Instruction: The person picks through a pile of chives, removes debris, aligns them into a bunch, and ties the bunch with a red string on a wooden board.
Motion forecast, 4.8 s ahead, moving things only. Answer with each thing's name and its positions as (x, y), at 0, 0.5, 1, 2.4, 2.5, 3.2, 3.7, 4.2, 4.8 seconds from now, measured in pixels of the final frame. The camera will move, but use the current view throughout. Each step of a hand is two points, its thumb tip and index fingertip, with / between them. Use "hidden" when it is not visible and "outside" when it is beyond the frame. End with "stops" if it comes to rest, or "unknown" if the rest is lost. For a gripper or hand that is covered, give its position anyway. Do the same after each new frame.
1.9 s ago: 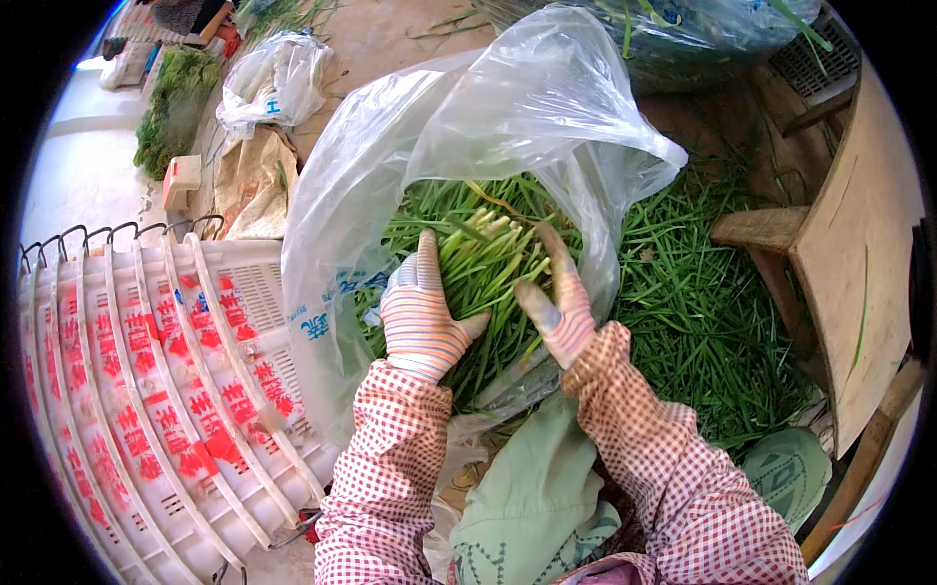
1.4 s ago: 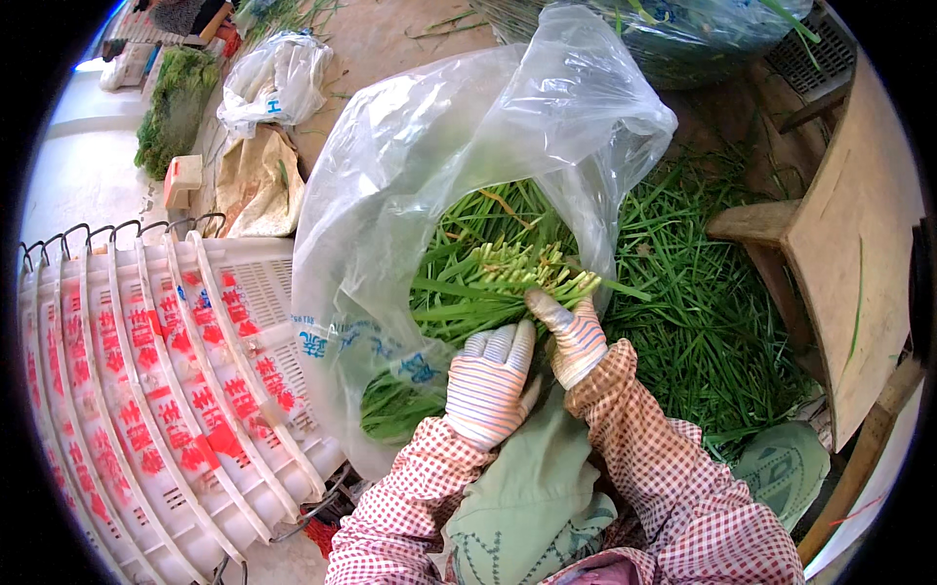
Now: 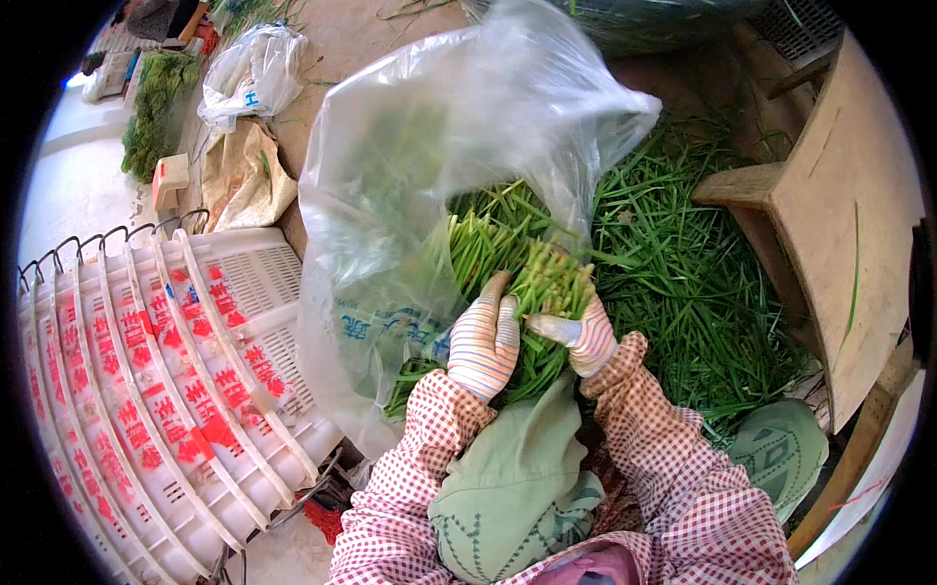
bunch of green chives: (542, 314) (552, 336) (533, 340) hidden hidden hidden hidden hidden hidden
left hand: (503, 303)/(497, 274) (534, 323)/(536, 300) (439, 308)/(438, 270) outside outside (798, 521)/(815, 462) (735, 575)/(795, 505) (771, 520)/(806, 463) (748, 541)/(795, 491)
right hand: (531, 327)/(545, 256) (540, 311)/(552, 263) (584, 297)/(585, 256) outside outside outside/(795, 536) outside/(810, 557) (769, 571)/(829, 477) unknown

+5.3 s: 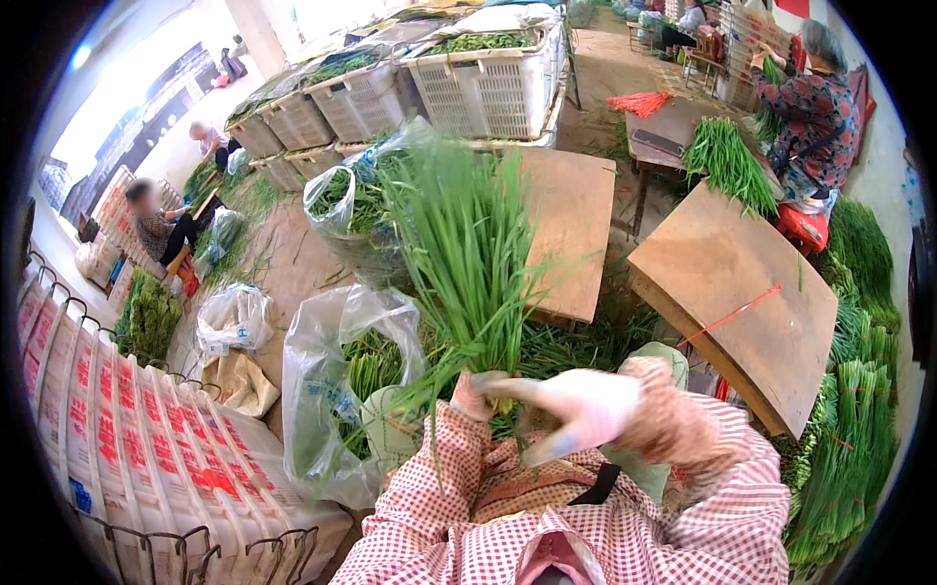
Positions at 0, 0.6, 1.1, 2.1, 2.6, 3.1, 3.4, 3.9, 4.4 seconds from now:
bunch of green chives: (471, 271) (530, 295) (560, 300) (557, 170) (547, 153) (543, 327) (541, 326) (502, 374) (508, 436)
left hand: (503, 380)/(507, 362) (504, 407)/(510, 388) (489, 389)/(477, 360) (427, 356)/(428, 323) (428, 231)/(453, 255) (518, 321)/(512, 339) (546, 334)/(561, 331) (480, 453)/(495, 403) (493, 499)/(498, 450)
right hand: (532, 444)/(502, 376) (560, 336)/(546, 299) (587, 297)/(562, 275) (534, 170)/(539, 156) (524, 152)/(520, 136) (529, 393)/(507, 368) (543, 432)/(512, 404) (610, 320)/(538, 306) (583, 267)/(579, 281)

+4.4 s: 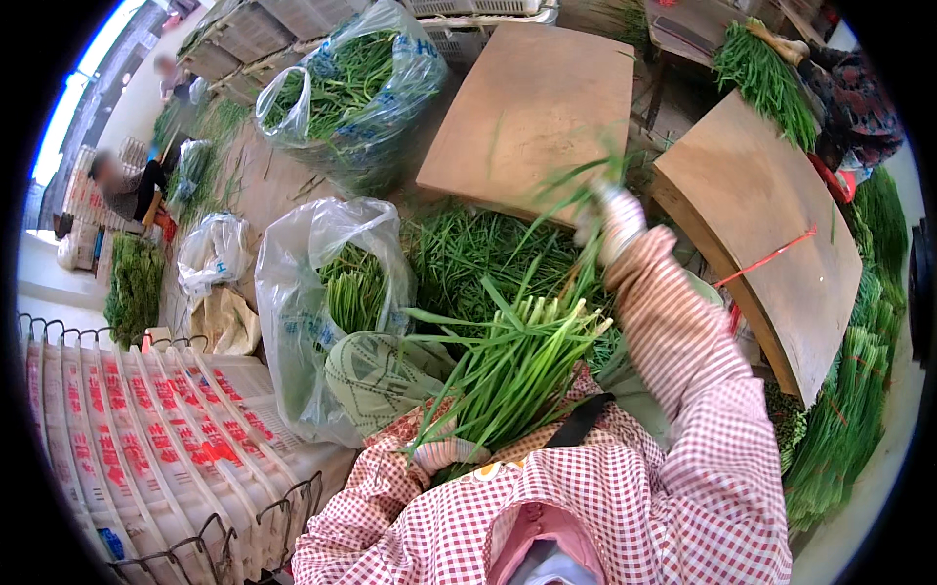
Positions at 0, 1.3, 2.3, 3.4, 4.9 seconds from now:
bunch of green chives: (501, 377) (466, 373) (480, 382) (501, 382) (519, 402)
left hand: (488, 452)/(491, 394) (467, 456)/(478, 412) (472, 455)/(473, 411) (490, 443)/(478, 398) (497, 453)/(500, 413)
right hand: (593, 173)/(586, 189) (553, 303)/(552, 247) (507, 297)/(505, 289) (520, 279)/(524, 264) (496, 274)/(503, 274)

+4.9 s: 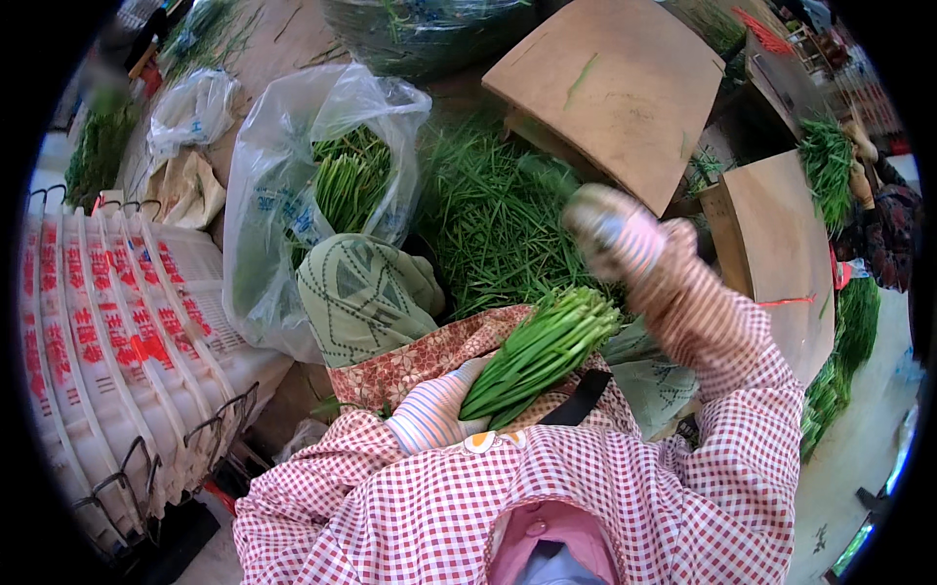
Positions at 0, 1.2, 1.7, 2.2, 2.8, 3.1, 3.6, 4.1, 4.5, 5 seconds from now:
bunch of green chives: (534, 358) (500, 338) (492, 334) (483, 330) (426, 303) (420, 313) (429, 313) stops
left hand: (497, 411)/(507, 364) (479, 396)/(472, 347) (472, 405)/(472, 357) (452, 409)/(453, 359) (387, 429)/(394, 387) (388, 430)/(394, 391) (391, 415)/(398, 379) (398, 399)/(405, 368) (402, 361)/(408, 334) (405, 357)/(413, 333)
right hand: (576, 214)/(567, 215) (518, 316)/(529, 285) (533, 302)/(530, 242) (551, 217)/(550, 205) (515, 286)/(515, 233) (576, 189)/(568, 198) (519, 284)/(483, 230) (519, 251)/(508, 243) (560, 219)/(559, 210) (514, 291)/(506, 296)

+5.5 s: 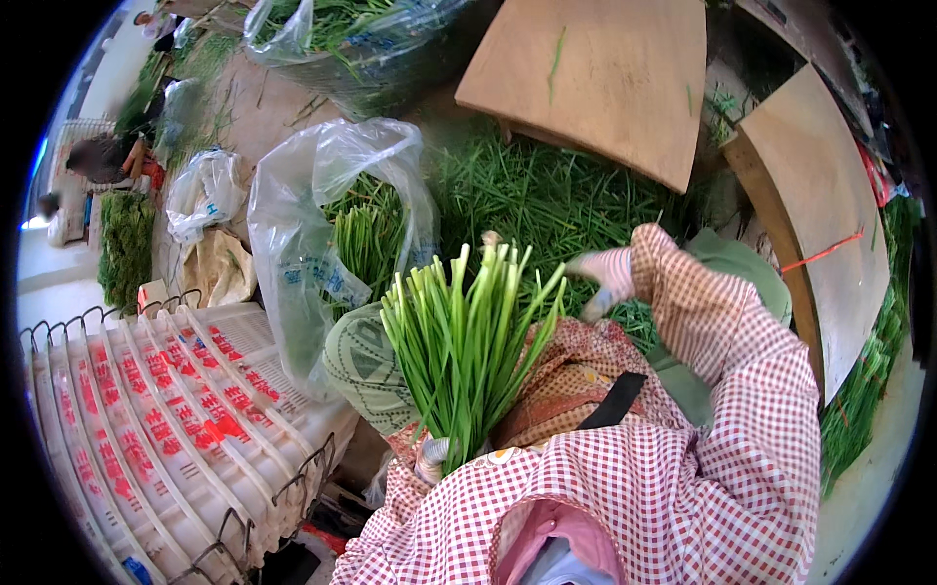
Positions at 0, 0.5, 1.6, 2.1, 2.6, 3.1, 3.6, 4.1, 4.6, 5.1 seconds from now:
bunch of green chives: (463, 354) (526, 372) (640, 398) (586, 231) (447, 271) (623, 44) outside (566, 171) (510, 221) (460, 205)
left hand: (455, 404)/(462, 375) (498, 407)/(518, 386) (563, 455)/(562, 333) (601, 399)/(664, 336) (493, 340)/(525, 255) (673, 213)/(668, 118) (631, 12)/(662, 26) (559, 127)/(582, 107) (512, 189)/(518, 135) (505, 191)/(471, 147)
right hand: (587, 319)/(555, 269) (631, 377)/(513, 220) (817, 291)/(807, 255) (688, 186)/(699, 174) (547, 500)/(509, 496) (693, 198)/(646, 73) (640, 22)/outside (541, 108)/(565, 80) (651, 306)/(624, 257) (676, 394)/(674, 329)

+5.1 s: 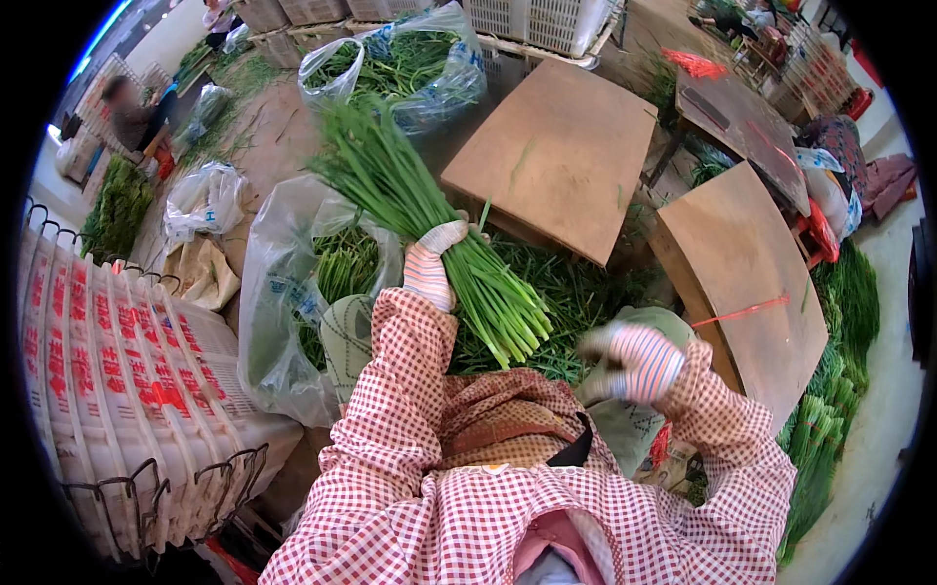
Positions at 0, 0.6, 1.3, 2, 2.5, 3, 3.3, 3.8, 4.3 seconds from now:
bunch of green chives: (436, 234) (418, 232) (429, 223) (415, 229) (401, 254) (412, 281) (389, 274) (411, 281) (409, 278)
left hand: (467, 226)/(451, 200) (447, 219)/(446, 217) (451, 212)/(423, 212) (439, 216)/(434, 199) (393, 232)/(394, 189) (391, 268)/(402, 207) (361, 264)/(371, 203) (382, 248)/(400, 206) (374, 239)/(394, 217)
right hand: (585, 391)/(584, 344) (577, 415)/(574, 403) (569, 406)/(568, 381) (552, 377)/(550, 354) (543, 435)/(550, 419) (507, 336)/(509, 331) (560, 379)/(568, 361) (522, 363)/(515, 354) (520, 359)/(515, 353)

